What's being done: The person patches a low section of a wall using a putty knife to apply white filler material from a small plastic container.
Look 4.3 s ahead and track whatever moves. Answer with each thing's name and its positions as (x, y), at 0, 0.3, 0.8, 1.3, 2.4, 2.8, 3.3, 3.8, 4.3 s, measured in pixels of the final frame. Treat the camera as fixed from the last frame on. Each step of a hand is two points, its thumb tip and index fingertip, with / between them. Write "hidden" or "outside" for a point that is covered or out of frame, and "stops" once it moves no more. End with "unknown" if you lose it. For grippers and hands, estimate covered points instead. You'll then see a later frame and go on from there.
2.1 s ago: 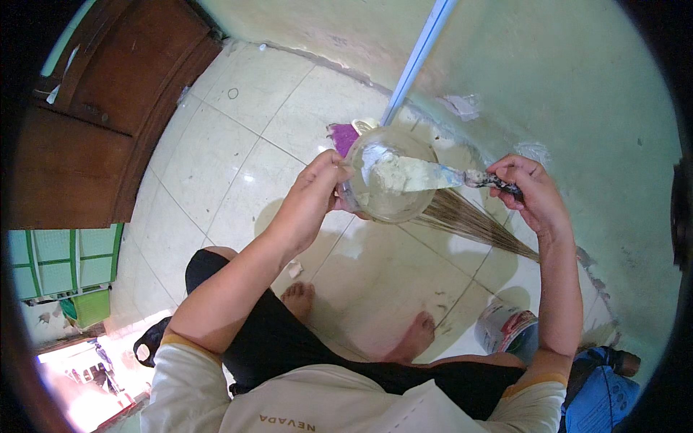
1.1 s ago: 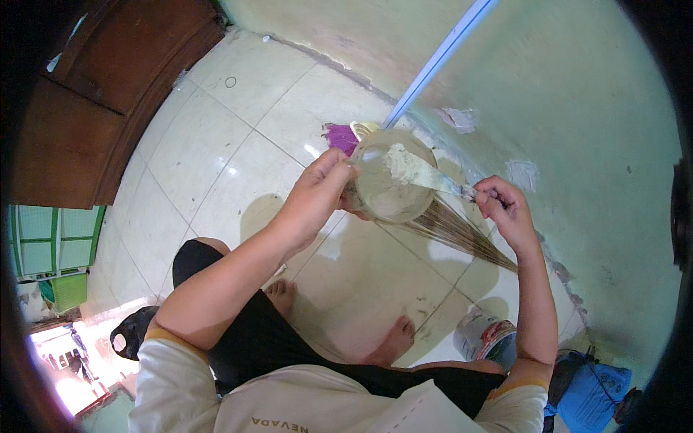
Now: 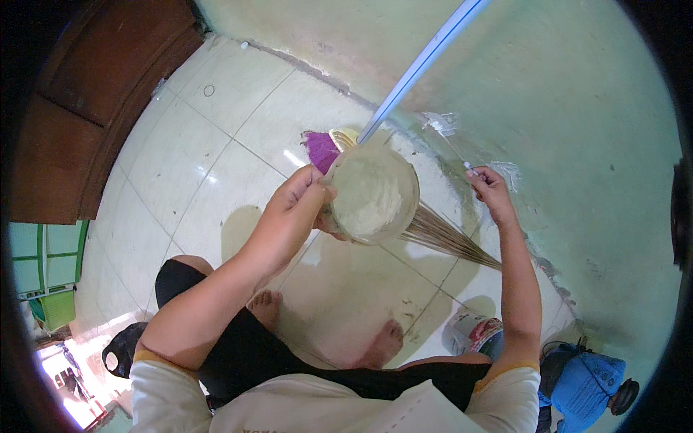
clear plastic container of filler: (370, 194) (372, 197) (371, 198) (377, 202) (378, 205) stops
putty knife with black handle: (459, 156) (442, 147) (446, 140) (451, 148) (449, 147) (445, 148) (448, 144) (448, 142) (442, 136)
left hand: (331, 187)/(332, 196) (328, 191)/(331, 199) (328, 193)/(329, 200) (333, 195)/(335, 202) (334, 197)/(334, 206) (339, 199)/(338, 208) (338, 199)/(340, 207) (336, 202)/(339, 207) (334, 204)/(338, 209)
right hand: (469, 174)/(470, 175) (451, 163)/(452, 169) (455, 153)/(456, 160) (460, 161)/(467, 164) (460, 160)/(466, 165) (451, 155)/(460, 159) (457, 155)/(465, 158) (454, 148)/(462, 152) (450, 142)/(460, 148)

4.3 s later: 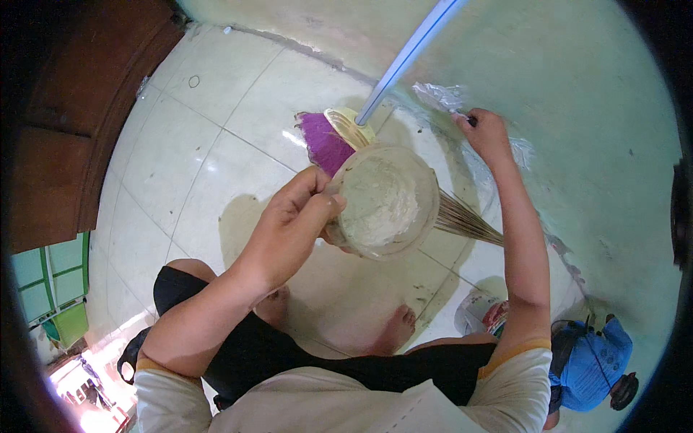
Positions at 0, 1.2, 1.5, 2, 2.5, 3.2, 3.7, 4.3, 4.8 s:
clear plastic container of filler: (384, 201) (393, 207) (392, 204) (394, 208) (393, 212) (397, 213) (402, 213) stops
putty knife with black handle: (448, 110) (456, 120) (474, 138) (442, 112) (446, 122) (453, 113) (440, 129) (473, 141) (473, 129)
left hand: (333, 200)/(338, 205) (346, 201)/(349, 209) (345, 198)/(347, 207) (346, 201)/(347, 210) (342, 206)/(344, 214) (348, 206)/(349, 214) (354, 207)/(356, 212) (354, 207)/(357, 214) (359, 212)/(361, 217)
right hand: (457, 117)/(468, 122) (465, 132)/(474, 135) (478, 154)/(485, 160) (449, 120)/(456, 125) (456, 131)/(463, 132) (463, 125)/(470, 127) (450, 142)/(454, 143) (478, 156)/(482, 159) (483, 147)/(488, 153)

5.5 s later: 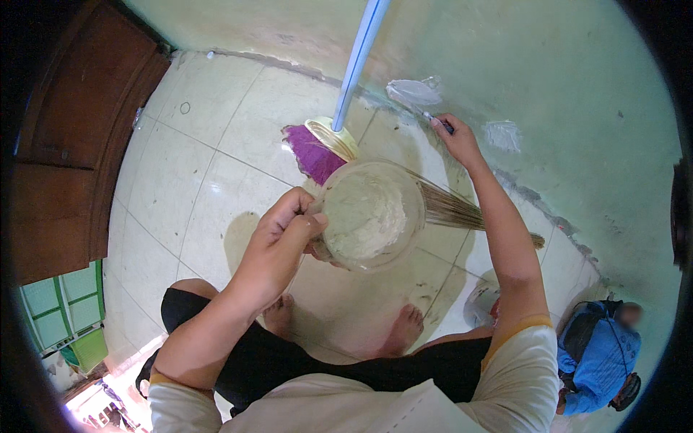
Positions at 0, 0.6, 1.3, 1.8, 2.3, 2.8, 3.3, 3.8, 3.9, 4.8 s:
clear plastic container of filler: (369, 215) (377, 211) (380, 216) (383, 220) (392, 219) (394, 222) (387, 221) (389, 220) (393, 221) (411, 232)
putty knife with black handle: (421, 113) (437, 110) (449, 112) (451, 114) (432, 114) (437, 126) (464, 145) (491, 165) (505, 181) (558, 169)
left hand: (319, 215)/(320, 222) (327, 209)/(329, 218) (328, 214)/(331, 222) (332, 217)/(337, 224) (343, 216)/(346, 223) (343, 217)/(345, 225) (337, 217)/(339, 225) (334, 219)/(333, 224) (336, 219)/(337, 223) (358, 232)/(359, 233)
right hand: (435, 124)/(437, 121) (452, 120)/(456, 122) (461, 124)/(466, 125) (461, 126)/(466, 129) (440, 123)/(446, 123) (452, 139)/(459, 137) (478, 157)/(484, 157) (504, 177)/(510, 176) (516, 193)/(521, 191) (568, 173)/(576, 172)

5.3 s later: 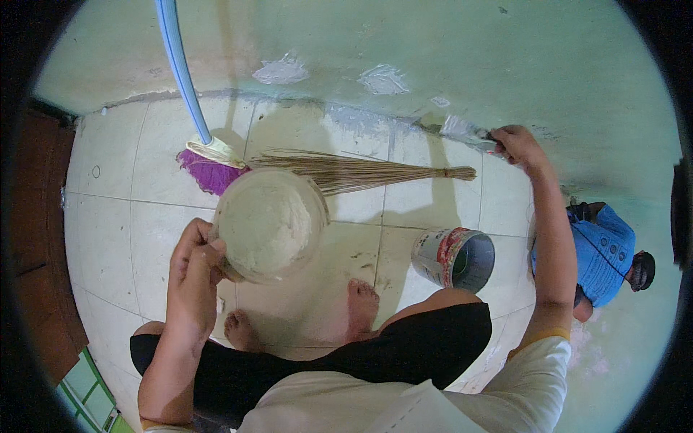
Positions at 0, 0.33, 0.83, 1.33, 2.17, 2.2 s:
clear plastic container of filler: (270, 225) (284, 258) (258, 265) stops
putty knife with black handle: (472, 133) (460, 108) (446, 84) (451, 99) (473, 104) (467, 107)
left hand: (217, 244)/(220, 246) (227, 275)/(225, 274) (206, 285)/(204, 285) (197, 284)/(197, 283) (199, 280)/(200, 284) (202, 280)/(203, 284)
right hand: (496, 129)/(498, 141) (476, 106)/(477, 110) (462, 71)/(460, 79) (465, 87)/(463, 96) (490, 89)/(476, 93) (487, 94)/(474, 98)

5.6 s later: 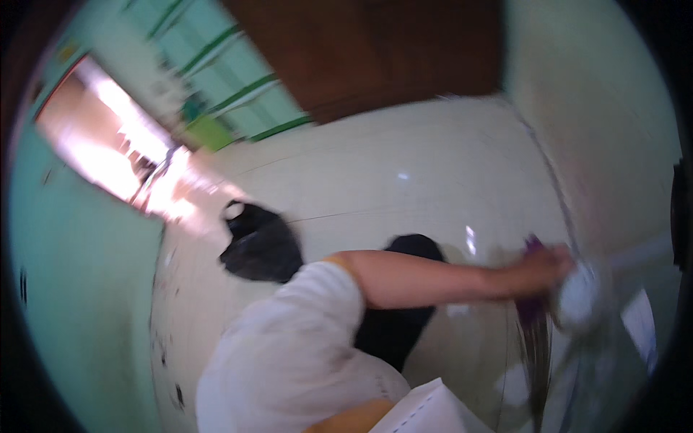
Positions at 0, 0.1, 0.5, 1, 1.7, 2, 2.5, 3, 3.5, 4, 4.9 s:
clear plastic container of filler: (581, 297) (583, 291) (579, 298) (573, 306) (573, 304) (575, 296) (559, 283) (559, 306) (561, 290) stops
putty knife with black handle: hidden (639, 340) (609, 324) (605, 322) (589, 309) (599, 318) hidden (585, 428) (602, 414) (589, 424) (595, 417)
left hand: (565, 274)/(564, 270) (564, 268)/(566, 270) (560, 266)/(560, 273) (559, 273)/(557, 280) (559, 275)/(556, 283) (561, 263)/(558, 273) (549, 244)/(545, 252) (549, 266)/(546, 271) (551, 247)/(546, 256) stops

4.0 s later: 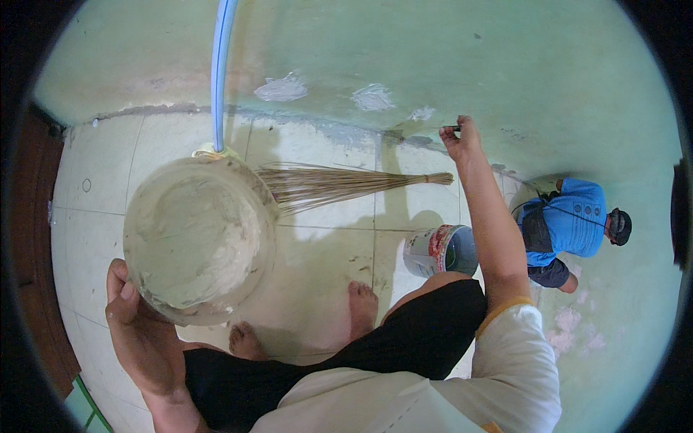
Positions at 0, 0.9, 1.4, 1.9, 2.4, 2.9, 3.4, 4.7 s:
clear plastic container of filler: (200, 239) (200, 238) (197, 239) (183, 242) (188, 240) (180, 240) (181, 232) (232, 224)
putty knife with black handle: (445, 129) (439, 119) (439, 104) (435, 113) (445, 120) (448, 115) (449, 150) (447, 127)
left hand: (125, 278)/(142, 273) (125, 274)/(141, 268) (122, 276)/(140, 265) (112, 282)/(127, 269) (112, 281)/(130, 267) (110, 282)/(131, 268) (113, 270)/(130, 258) (170, 256)/(182, 246)
right hand: (460, 116)/(458, 122) (456, 110)/(454, 114) (454, 86)/(454, 94) (446, 99)/(446, 104) (457, 107)/(454, 110) (465, 103)/(461, 107) (467, 158)/(465, 148) (465, 135)/(469, 131)

